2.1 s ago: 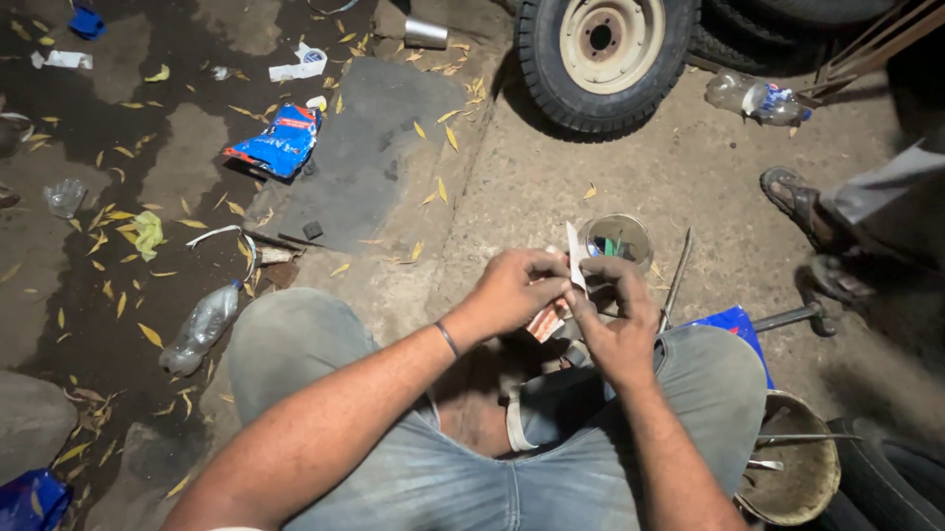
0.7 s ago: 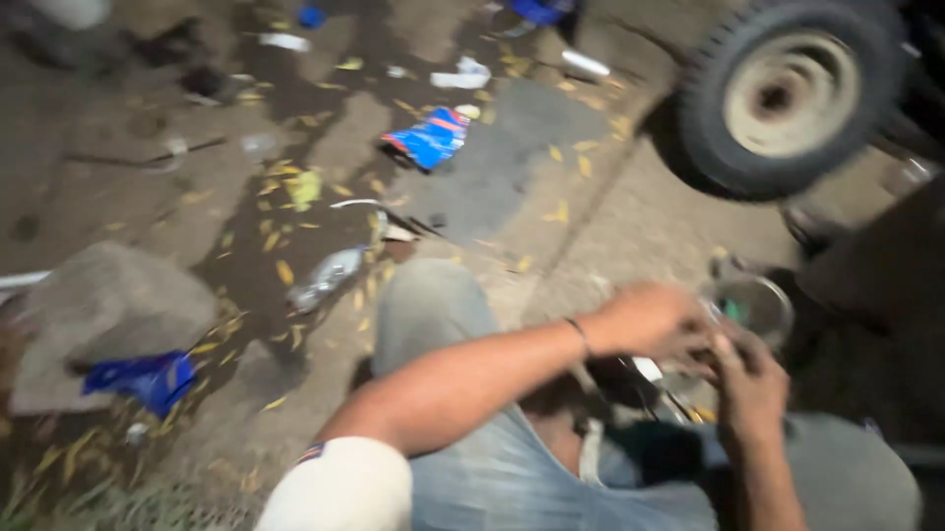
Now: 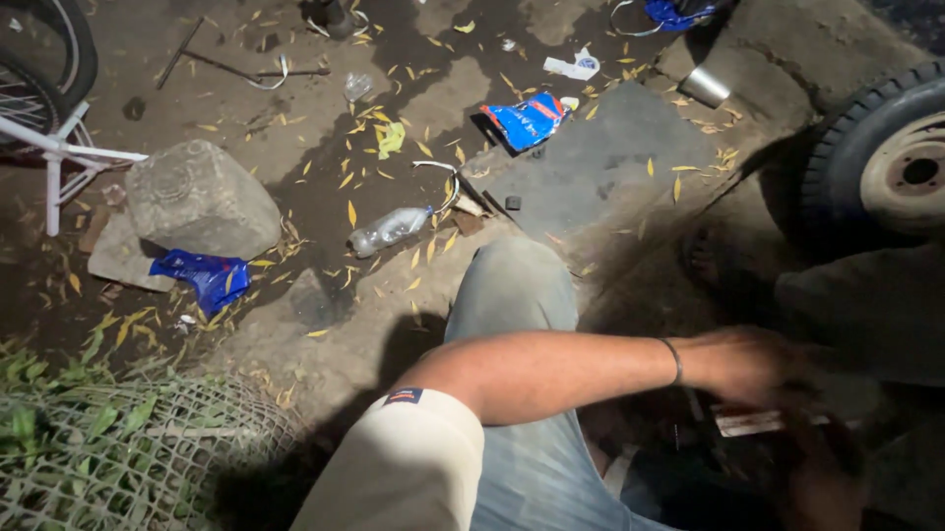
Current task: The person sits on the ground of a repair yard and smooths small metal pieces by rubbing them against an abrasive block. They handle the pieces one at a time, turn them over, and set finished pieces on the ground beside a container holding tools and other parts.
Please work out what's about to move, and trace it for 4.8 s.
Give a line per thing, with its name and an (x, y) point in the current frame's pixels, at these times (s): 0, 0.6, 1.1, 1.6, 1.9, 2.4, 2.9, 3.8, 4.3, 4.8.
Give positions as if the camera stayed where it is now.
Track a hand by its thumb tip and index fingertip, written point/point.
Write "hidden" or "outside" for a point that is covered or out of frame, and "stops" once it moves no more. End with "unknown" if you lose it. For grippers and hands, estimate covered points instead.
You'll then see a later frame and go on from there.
sheet of brown tire plug strips: (765, 419) (762, 394) (763, 389) (750, 389) (761, 381) (801, 416) (759, 394) (758, 396) (735, 411) (756, 419)
small plastic wrapper with red-printed label: (747, 423) hidden hidden hidden (721, 328) (669, 286) (675, 308) hidden hidden hidden
left hand: (814, 417)/(823, 394) (793, 376)/(781, 370) (785, 389)/(783, 374) (783, 370)/(754, 369) (753, 297)/(731, 298) (724, 266)/(704, 255) (717, 300)/(728, 299) (738, 410)/(746, 395) (747, 408)/(753, 403) (782, 416)/(788, 407)
right hand: (773, 440)/(783, 414) (769, 402)/(769, 404) (775, 406)/(744, 403) (756, 395)/(753, 399) (764, 417)/(771, 394) (821, 455)/(808, 445) (799, 432)/(805, 421) (761, 423)/(773, 411) (756, 418)/(770, 413) (772, 413)/(781, 414)

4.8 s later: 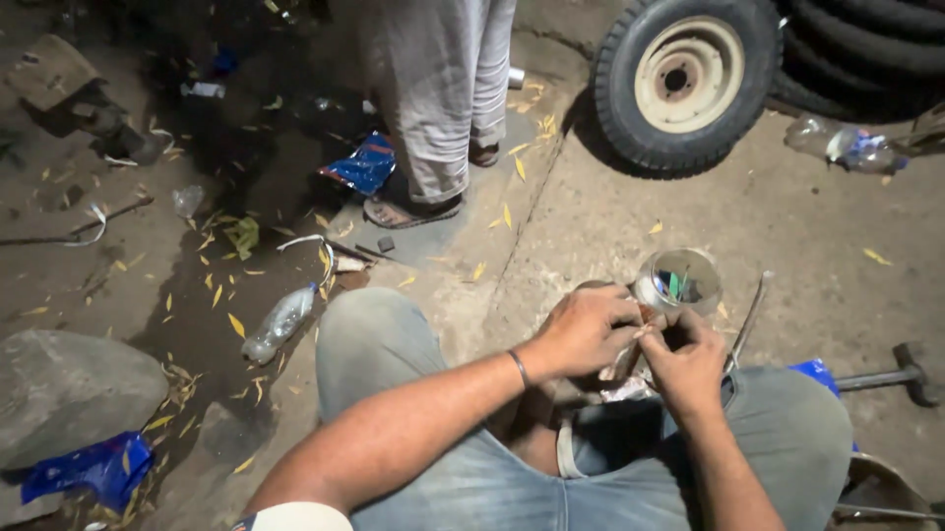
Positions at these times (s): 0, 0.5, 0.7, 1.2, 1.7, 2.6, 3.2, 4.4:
sheet of brown tire plug strips: (632, 342) (659, 331) (665, 345) (754, 340) (684, 331) (629, 289) (614, 280) (619, 315)
small plastic wrapper with red-printed label: hidden hidden hidden (527, 238) (515, 274) (469, 257) (441, 247) (441, 247)
left hand: (641, 332)/(643, 322) (657, 337)/(648, 333) (656, 344)/(653, 338) (569, 289)/(549, 251) (532, 264)/(528, 253) (619, 290)/(628, 273) (622, 305)/(601, 287) (624, 309)/(619, 303)
right hand: (646, 329)/(654, 326) (676, 316)/(666, 315) (692, 320)/(687, 319) (800, 340)/(784, 331) (690, 323)/(688, 314) (627, 291)/(633, 285) (612, 303)/(626, 290) (650, 304)/(654, 293)

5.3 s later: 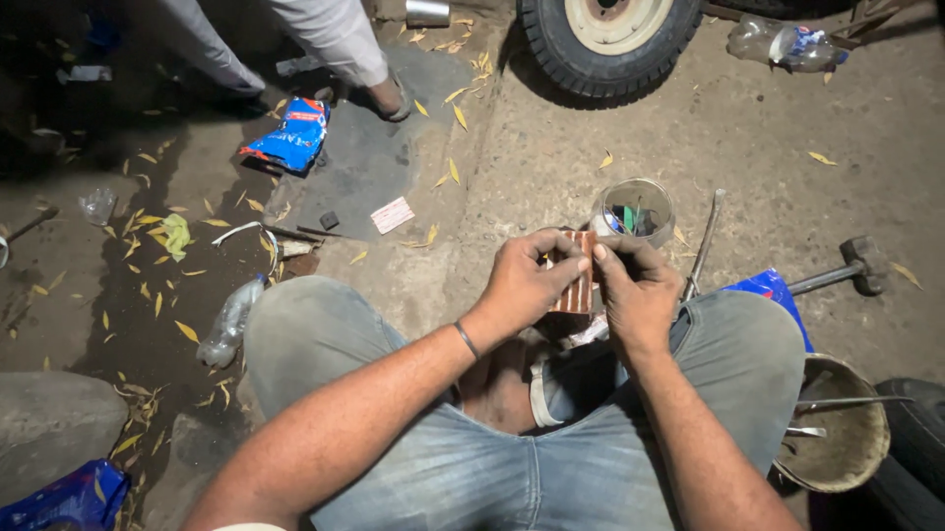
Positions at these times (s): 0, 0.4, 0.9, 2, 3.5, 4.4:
sheet of brown tire plug strips: (573, 274) (570, 268) (559, 264) (556, 239) (583, 282) hidden
left hand: (584, 262)/(579, 260) (574, 254)/(569, 254) (563, 242)/(560, 244) (549, 217)/(549, 209) (585, 249)/(578, 250) (532, 199)/(529, 189)
right hand: (599, 251)/(601, 243) (597, 258)/(592, 241) (582, 262)/(585, 238) (574, 266)/(577, 267) (602, 255)/(609, 258) (623, 248)/(635, 236)

